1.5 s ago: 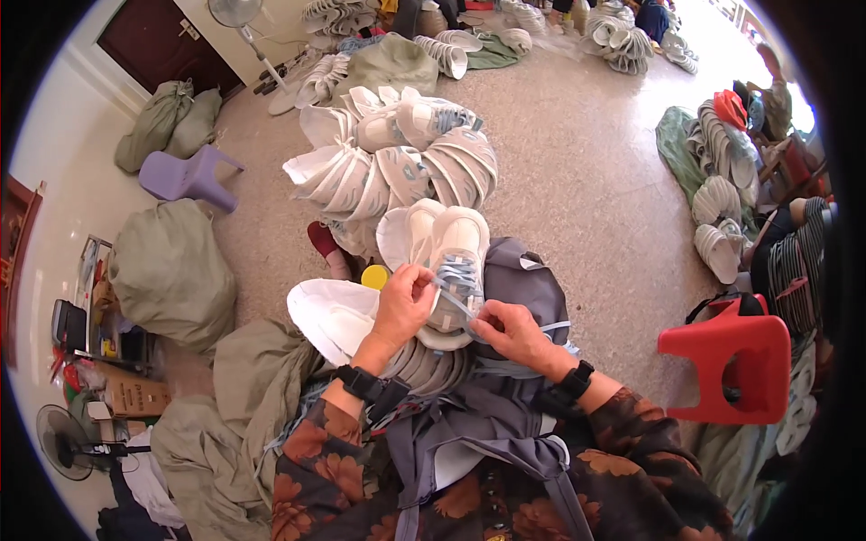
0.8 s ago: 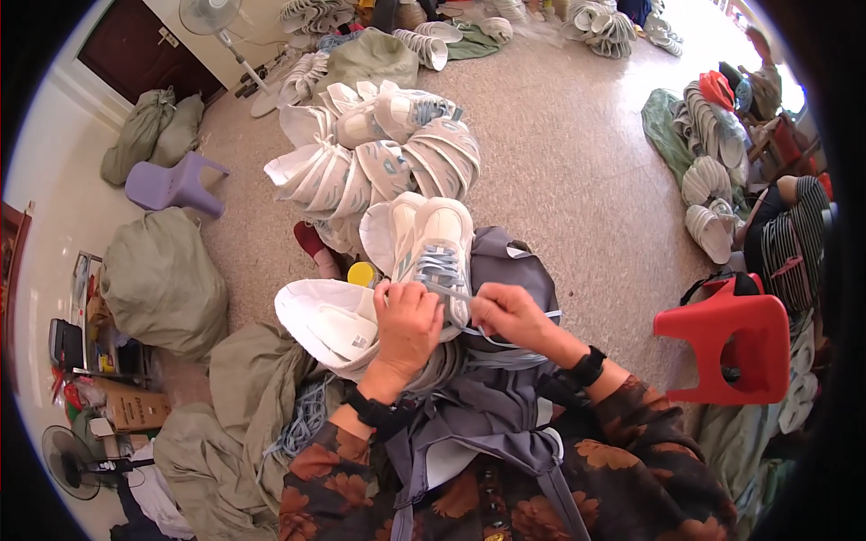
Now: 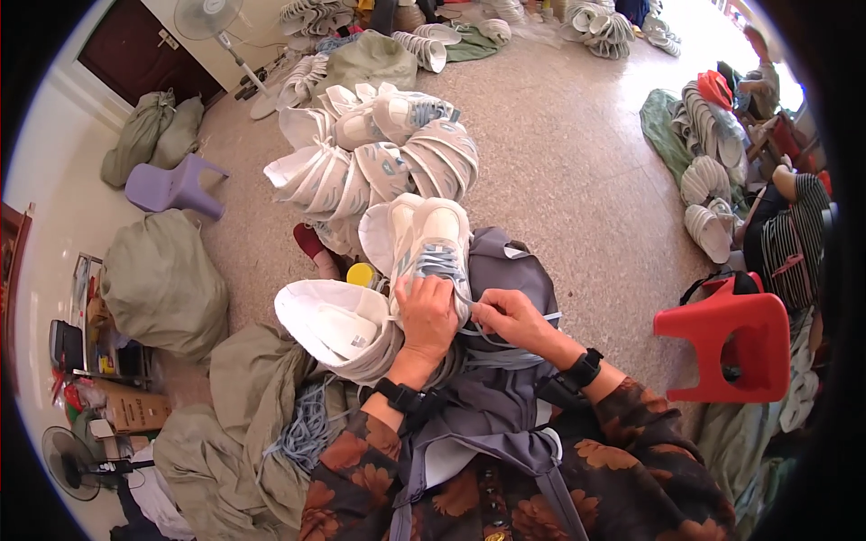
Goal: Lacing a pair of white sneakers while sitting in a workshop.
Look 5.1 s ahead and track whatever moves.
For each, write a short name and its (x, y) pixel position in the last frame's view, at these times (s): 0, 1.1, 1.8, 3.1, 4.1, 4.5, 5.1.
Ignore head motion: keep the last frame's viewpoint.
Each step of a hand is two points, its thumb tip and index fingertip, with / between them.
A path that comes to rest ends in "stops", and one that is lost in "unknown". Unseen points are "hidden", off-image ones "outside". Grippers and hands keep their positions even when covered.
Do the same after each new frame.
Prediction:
left hand: (449, 293)/(449, 287) (412, 290)/(414, 284) (329, 244)/(331, 266) (372, 295)/(382, 298) (410, 278)/(408, 277) (416, 276)/(414, 277) (410, 279)/(406, 278)
right hand: (473, 307)/(479, 321) (463, 384)/(470, 379) (528, 315)/(535, 334) (476, 289)/(474, 282) stops

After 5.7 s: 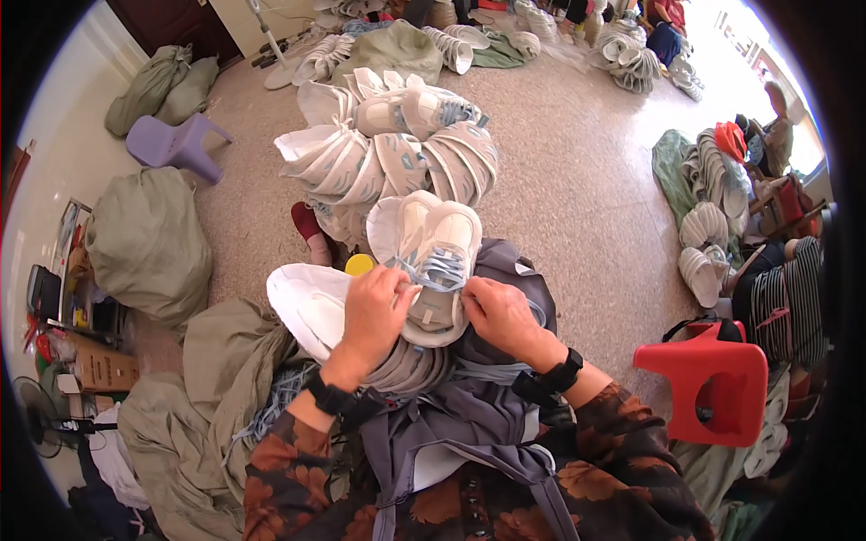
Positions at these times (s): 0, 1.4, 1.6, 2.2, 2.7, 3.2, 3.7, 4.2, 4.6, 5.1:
light blue shoelace: (441, 272) (437, 279) (444, 275) (439, 273) (422, 267) (422, 270) (450, 274) (444, 277) stops
left hand: (411, 290)/(406, 286) (407, 306)/(409, 306) (418, 279)/(427, 286) (406, 315)/(395, 290) (410, 288)/(410, 274) (412, 287)/(411, 278) (412, 294)/(408, 290) (421, 268)/(420, 267) (428, 291)/(416, 263) (448, 308)/(448, 299)
right hand: (469, 299)/(473, 296) (464, 317)/(474, 314) (457, 314)/(471, 310) (464, 309)/(473, 296) (427, 289)/(430, 278) (428, 289)/(429, 281) (580, 315)/(582, 314) (484, 306)/(478, 282) (476, 305)/(489, 304) (473, 349)/(483, 346)

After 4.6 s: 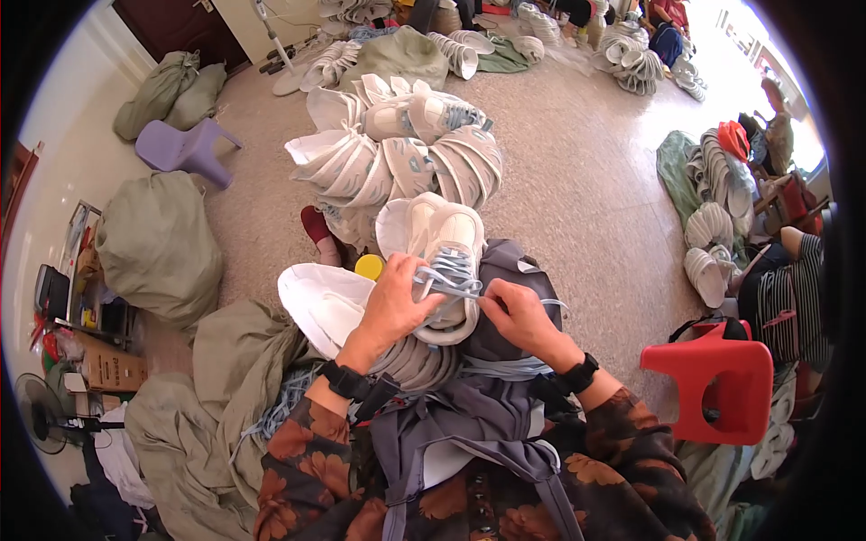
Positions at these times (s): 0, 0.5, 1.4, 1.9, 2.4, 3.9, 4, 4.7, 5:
left hand: (436, 289)/(425, 262) (455, 305)/(455, 296) (429, 312)/(433, 299) (425, 308)/(429, 297) (336, 302)/(343, 289) (368, 295)/(379, 281) (326, 290)/(336, 277) (400, 290)/(402, 290) (418, 286)/(418, 284)
right hand: (483, 302)/(495, 302) (480, 345)/(490, 342) (468, 289)/(465, 289) (459, 311)/(472, 293) (468, 311)/(477, 286) (502, 319)/(513, 331) (533, 316)/(539, 336) (626, 274)/(618, 270) (542, 291)/(533, 287)

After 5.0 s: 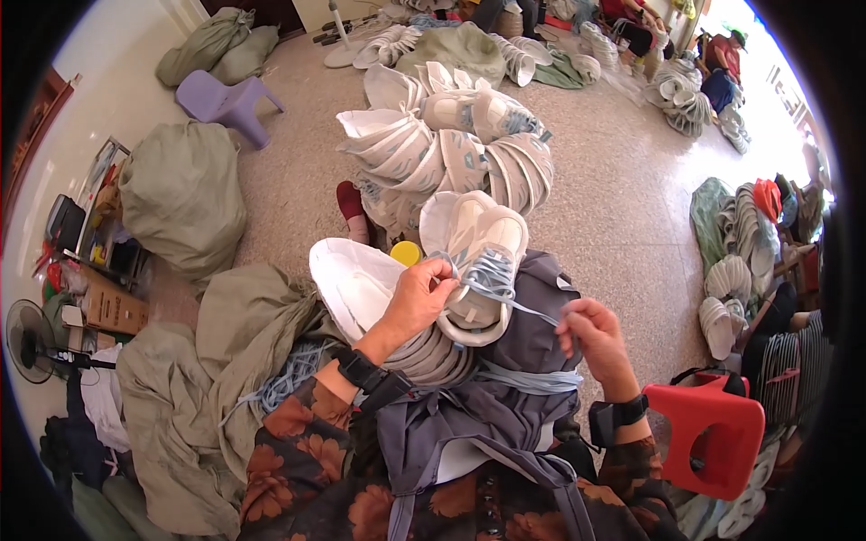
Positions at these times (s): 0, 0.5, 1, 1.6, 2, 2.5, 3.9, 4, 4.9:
left hand: (455, 281)/(455, 280) (455, 287)/(456, 284) (487, 321)/(485, 319) (485, 304)/(486, 302) (434, 309)/(436, 314) (457, 315)/(456, 313) (456, 299)/(457, 280) (453, 300)/(454, 280) (462, 287)/(458, 287)
right hand: (576, 311)/(567, 305) (522, 311)/(522, 308) (507, 311)/(508, 307) (495, 318)/(503, 304) (493, 321)/(502, 301) (510, 300)/(510, 288) (493, 311)/(493, 296) (486, 311)/(483, 296) (476, 300)/(480, 293)

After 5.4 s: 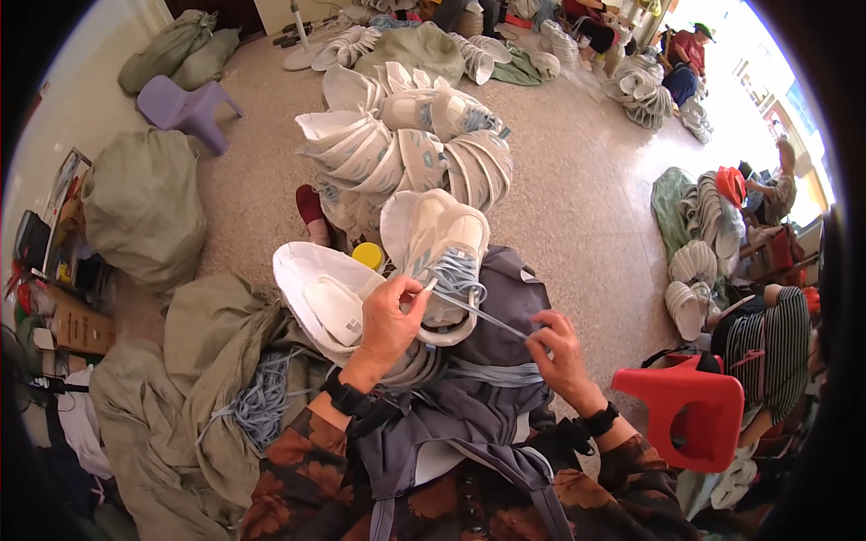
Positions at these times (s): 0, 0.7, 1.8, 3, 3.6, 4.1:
white sneaker upper: (451, 273) (458, 275) (457, 275) (449, 233) hidden hidden
white sneaker upper: (323, 298) (323, 298) (323, 298) (373, 257) (452, 249) (440, 261)
stack of white sneaker uppers: (356, 334) (356, 334) (356, 334) (354, 324) (369, 283) (346, 318)
left hand: (423, 292)/(417, 292) (437, 287)/(433, 293) (420, 292)/(421, 290) (422, 373)/(427, 358) (426, 295)/(415, 279) (401, 340)/(388, 341)
right hand: (529, 344)/(532, 341) (480, 318)/(482, 314) (523, 377)/(525, 375) (377, 275)/(371, 281) (451, 288)/(466, 252) (462, 280)/(465, 262)

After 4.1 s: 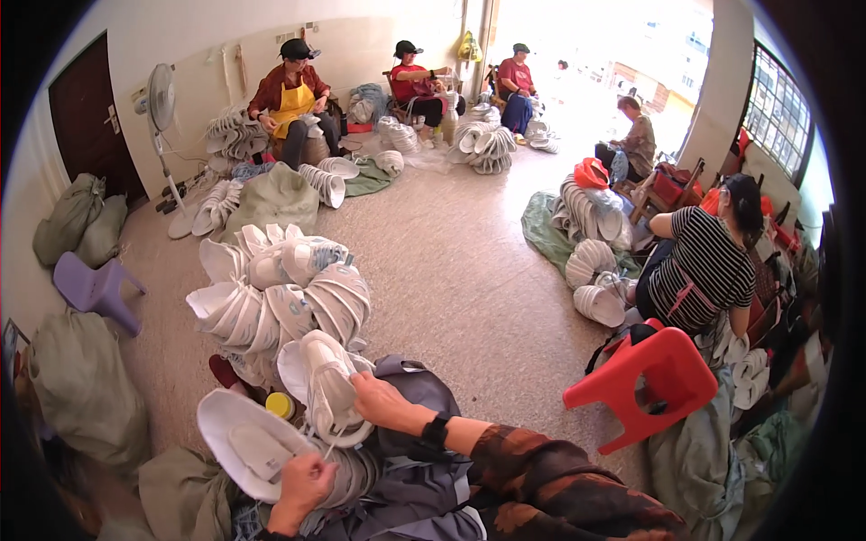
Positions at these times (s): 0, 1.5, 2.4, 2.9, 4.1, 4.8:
white sneaker upper: (333, 390) (342, 341) (343, 388) (347, 396) stops
stack of white sneaker uppers: (277, 460) (287, 445) stops
light blue shoelace: hidden hidden hidden hidden (264, 523) outside
left hand: (330, 463)/(319, 467) (264, 428)/(271, 423) (330, 425)/(322, 407) (337, 433)/(333, 421) (251, 531)/(253, 529) (225, 518)/(223, 512)
right hand: (358, 397)/(355, 382) (391, 371)/(383, 340) (378, 407)/(366, 382) (378, 414)/(369, 394) (366, 465)/(344, 454) (334, 506)/(319, 499)

